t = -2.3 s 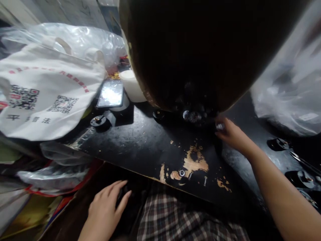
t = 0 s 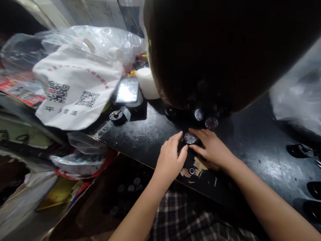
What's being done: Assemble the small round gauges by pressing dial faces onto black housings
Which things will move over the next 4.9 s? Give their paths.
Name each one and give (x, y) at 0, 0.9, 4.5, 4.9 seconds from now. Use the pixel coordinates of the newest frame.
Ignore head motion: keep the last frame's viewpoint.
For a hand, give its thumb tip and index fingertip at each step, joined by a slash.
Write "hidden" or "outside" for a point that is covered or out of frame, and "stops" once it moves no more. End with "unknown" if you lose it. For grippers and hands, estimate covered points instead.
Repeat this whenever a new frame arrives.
small round black gauge: (190, 139) (195, 174) hidden hidden
heap of small black gauges: (205, 110) (205, 110) (204, 124) (206, 128)
left hand: (185, 148)/(184, 135) (191, 171)/(190, 166) (189, 101)/(185, 103) (188, 105)/(186, 106)
right hand: (192, 146)/(191, 130) (190, 186)/(192, 153) (192, 79)/(192, 81) (255, 97)/(245, 96)

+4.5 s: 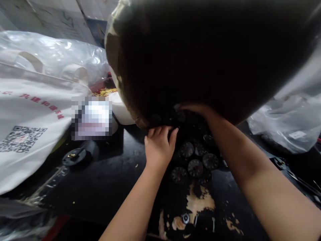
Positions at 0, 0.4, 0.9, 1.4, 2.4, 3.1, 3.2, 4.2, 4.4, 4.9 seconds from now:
small round black gauge: hidden hidden (223, 179) (233, 200) (209, 226) (200, 240) (203, 214) (191, 224) (192, 223) (186, 230)
small round black gauge: hidden hidden hidden hidden (198, 177) (198, 177) (198, 177) (198, 177) (198, 177) (205, 219)
heap of small black gauges: (193, 149) (196, 154) (187, 146) stops
left hand: (176, 130)/(172, 130) (176, 135)/(174, 134) (212, 201)/(214, 186) (201, 196)/(204, 183) outside/(201, 212) outside/(188, 209) (173, 235)/(172, 207) (184, 216)/(186, 211) (183, 215)/(185, 211) (197, 227)/(188, 217)
right hand: (177, 103)/(177, 103) (241, 127)/(231, 123) (236, 186)/(232, 168) (232, 207)/(229, 182) (216, 215)/(202, 211) outside/(190, 215) (202, 236)/(194, 198) (188, 240)/(186, 197) outside/(185, 199) (212, 220)/(202, 199)

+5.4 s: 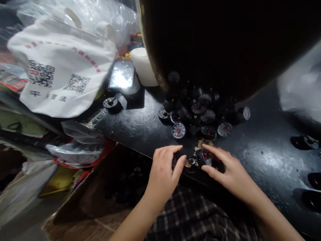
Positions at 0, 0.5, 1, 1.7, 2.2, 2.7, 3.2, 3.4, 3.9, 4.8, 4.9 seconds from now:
small round black gauge: (204, 157) (194, 163) (193, 164) hidden hidden hidden hidden hidden hidden hidden hidden
small round black gauge: (209, 133) (209, 133) (209, 133) (211, 138) (197, 159) (194, 165) (195, 163) (194, 165) (192, 159) hidden hidden
small round black gauge: hidden hidden hidden hidden (196, 132) (196, 132) (196, 132) (196, 132) (207, 136) (198, 158) (194, 160)
left hand: (184, 158)/(184, 149) (189, 160)/(189, 156) (189, 159)/(189, 154) (158, 166)/(162, 156) (183, 156)/(187, 150) (188, 156)/(190, 156) (188, 156)/(191, 155) (187, 156)/(190, 156) (186, 158)/(197, 151) (186, 158)/(187, 153) (189, 158)/(189, 154)
right hand: (201, 165)/(201, 146) (189, 175)/(192, 143) (189, 176)/(191, 142) (206, 145)/(208, 139) (198, 167)/(194, 149) (193, 174)/(190, 143) (192, 173)/(191, 142) (193, 174)/(189, 143) (201, 147)/(198, 128) (197, 166)/(195, 147) (196, 167)/(192, 149)

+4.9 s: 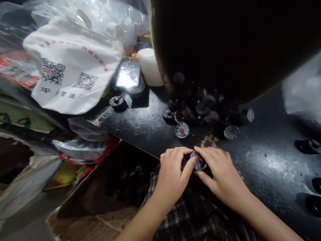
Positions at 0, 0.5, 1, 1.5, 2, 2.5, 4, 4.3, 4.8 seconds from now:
small round black gauge: (198, 161) (197, 164) (197, 163) (216, 167) (204, 173) (202, 174) hidden hidden hidden
small round black gauge: (231, 132) (231, 132) (231, 132) (231, 132) (234, 133) (226, 136) (199, 164) (198, 163) (192, 169)
left hand: (192, 158)/(192, 154) (192, 161)/(192, 157) (194, 160)/(194, 155) (162, 178)/(160, 162) (204, 183)/(201, 161) (204, 182)/(201, 161) (192, 155)/(194, 156) (192, 155)/(193, 157) (195, 166)/(194, 161)
right hand: (199, 167)/(195, 150) (189, 176)/(194, 142) (195, 171)/(194, 143) (229, 160)/(200, 169) (235, 139)/(242, 125) (224, 139)/(224, 125) (194, 176)/(196, 142) (193, 176)/(194, 143) (191, 137)/(179, 131)

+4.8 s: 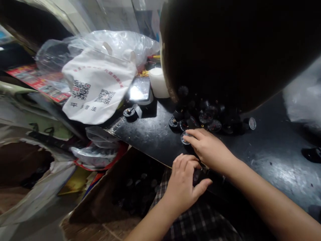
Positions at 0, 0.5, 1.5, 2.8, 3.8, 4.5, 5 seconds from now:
small round black gauge: (197, 175) (183, 166) hidden hidden hidden hidden hidden
small round black gauge: (187, 138) (212, 164) (202, 171) hidden hidden hidden hidden
small round black gauge: (215, 126) (215, 126) (215, 126) (205, 170) (202, 170) (181, 169) hidden
small round black gauge: hidden hidden (194, 123) (194, 123) (194, 123) (206, 158) (202, 168)
left hand: (200, 173)/(199, 168) (187, 162)/(191, 154) (197, 169)/(199, 163) (197, 161)/(200, 160) (197, 161)/(198, 164) (189, 166)/(187, 163) (199, 169)/(198, 161)
right hand: (196, 145)/(185, 139) (211, 171)/(207, 153) (197, 184)/(199, 151) (206, 175)/(201, 158) (199, 183)/(199, 152) (206, 161)/(199, 140) (203, 177)/(200, 156)

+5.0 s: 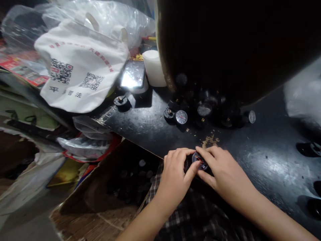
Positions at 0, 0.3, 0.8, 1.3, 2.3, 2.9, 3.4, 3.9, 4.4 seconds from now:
small round black gauge: (200, 161) (198, 163) (199, 162) (155, 173) hidden hidden hidden hidden hidden
small round black gauge: (200, 122) (200, 122) (200, 122) (205, 129) (200, 163) (207, 159) (200, 163) (199, 164) (192, 167)
small round black gauge: hidden hidden hidden hidden (209, 116) (209, 116) (209, 116) (209, 116) (211, 123)
left hand: (197, 161)/(195, 154) (196, 162)/(197, 155) (195, 161)/(197, 154) (153, 173)/(154, 164) (191, 170)/(197, 167) (183, 161)/(186, 153) (196, 155)/(197, 155) (195, 154)/(198, 156) (200, 165)/(197, 158)
right hand: (200, 169)/(197, 149) (191, 174)/(195, 141) (192, 178)/(196, 142) (200, 134)/(201, 124) (212, 178)/(206, 164) (207, 164)/(205, 147) (195, 174)/(197, 142) (195, 175)/(196, 143) (211, 125)/(206, 114)

